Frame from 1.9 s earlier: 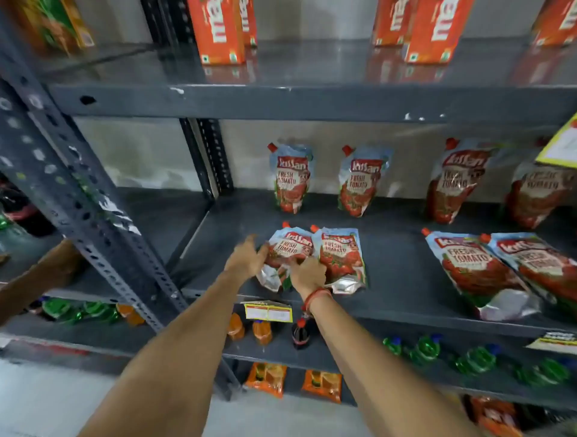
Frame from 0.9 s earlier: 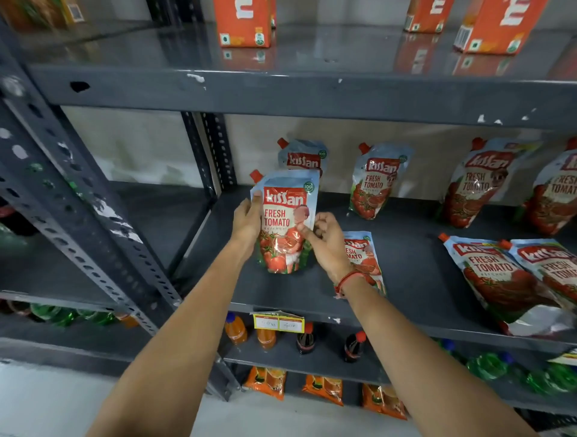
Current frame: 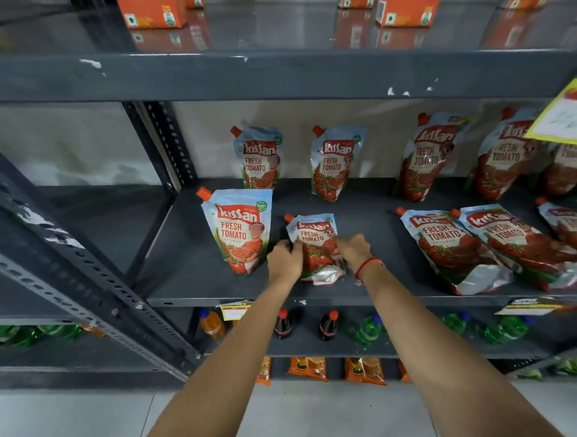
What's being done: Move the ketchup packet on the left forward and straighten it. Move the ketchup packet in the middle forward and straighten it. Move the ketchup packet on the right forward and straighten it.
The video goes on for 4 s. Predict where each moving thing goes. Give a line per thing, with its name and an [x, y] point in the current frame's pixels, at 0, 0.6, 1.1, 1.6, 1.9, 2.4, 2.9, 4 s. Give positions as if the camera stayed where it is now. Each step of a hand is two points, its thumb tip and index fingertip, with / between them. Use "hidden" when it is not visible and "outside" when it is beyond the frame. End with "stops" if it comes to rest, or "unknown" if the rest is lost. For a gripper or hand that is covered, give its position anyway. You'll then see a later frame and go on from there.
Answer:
small Kissan ketchup pouch: [316, 247] [327, 220] [327, 230] stops
large Kissan ketchup pouch: [452, 250] [452, 250] [452, 250] [445, 251] [429, 255] [431, 249] [443, 212] [426, 212]
large Kissan ketchup pouch: [518, 241] [518, 241] [518, 241] [518, 241] [518, 241] [518, 241] [518, 241] [511, 254]
left hand: [296, 240]/[294, 243] [305, 207]/[311, 213] [316, 234]/[298, 239] [421, 232]/[407, 237] [398, 239]/[389, 245] [408, 208]/[408, 217] [425, 178]/[443, 184] [505, 217]/[491, 227]
right hand: [332, 237]/[335, 248] [339, 222]/[343, 219] [357, 244]/[362, 233] [446, 248]/[456, 234] [438, 238]/[443, 238] [441, 221]/[440, 230] [467, 184]/[460, 184] [533, 226]/[531, 234]

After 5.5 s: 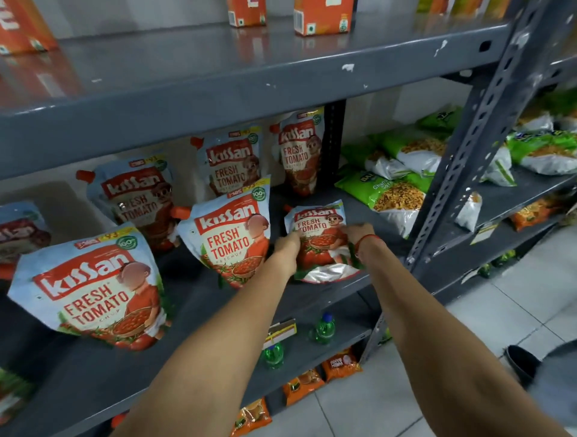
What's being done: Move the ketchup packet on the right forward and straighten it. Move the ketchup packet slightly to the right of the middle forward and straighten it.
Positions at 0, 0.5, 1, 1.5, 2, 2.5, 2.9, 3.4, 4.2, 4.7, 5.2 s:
large Kissan ketchup pouch: [97, 290] [97, 290] [97, 290] [97, 290] [97, 290] [97, 290] [97, 290] [97, 290] [97, 290] [145, 289] [166, 286]
large Kissan ketchup pouch: [230, 236] [230, 236] [230, 236] [230, 236] [230, 236] [234, 235] [264, 241] [283, 241] [295, 244] stops
large Kissan ketchup pouch: [321, 241] [335, 205] [356, 204] [364, 203] [370, 205] stops
left hand: [304, 230]/[299, 239] [305, 190]/[305, 193] [341, 183]/[342, 187] [362, 247]/[345, 228] [351, 264]/[322, 233] [238, 284]/[206, 261] [275, 283]/[255, 271] [294, 286]/[270, 272] [111, 348]/[88, 341] [161, 340]/[147, 325] [180, 347]/[159, 321]
right hand: [338, 229]/[341, 239] [358, 196]/[358, 196] [381, 178]/[370, 184] [374, 206]/[367, 211] [380, 233]/[391, 232] [247, 261]/[258, 238] [277, 265]/[281, 250] [295, 267]/[299, 251] [153, 320]/[187, 278] [158, 325]/[177, 300] [178, 334]/[195, 303]

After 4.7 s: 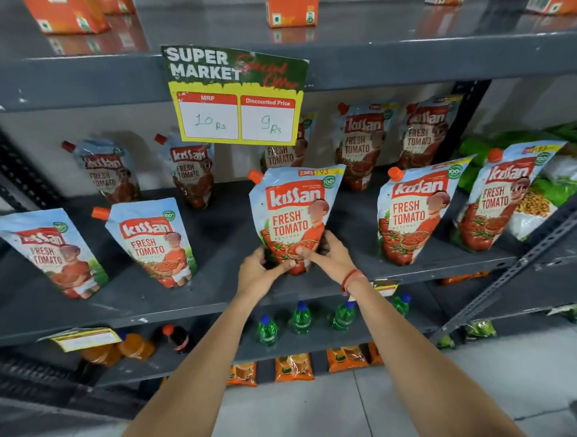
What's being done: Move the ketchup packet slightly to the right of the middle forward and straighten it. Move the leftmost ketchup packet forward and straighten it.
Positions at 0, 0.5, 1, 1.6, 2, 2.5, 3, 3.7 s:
small Kissan ketchup pouch: [51, 253] [51, 253] [51, 253] [51, 253] [51, 253] [51, 253] [73, 254] [74, 265]
small Kissan ketchup pouch: [151, 243] [151, 243] [151, 243] [172, 243] [187, 246] [182, 248] stops
large Kissan ketchup pouch: [294, 218] [308, 221] [319, 221] stops
left hand: [295, 262]/[279, 250] [308, 272]/[287, 250] [226, 270]/[224, 261] [163, 277]/[159, 258] [181, 286]/[178, 267] [49, 296]/[54, 290] [70, 296]/[70, 278] [72, 305]/[68, 286]
right hand: [295, 250]/[306, 236] [309, 261]/[320, 243] [291, 257]/[294, 259] [172, 272]/[188, 262] [187, 275]/[198, 268] [136, 298]/[146, 298] [83, 288]/[107, 274] [88, 297]/[109, 281]

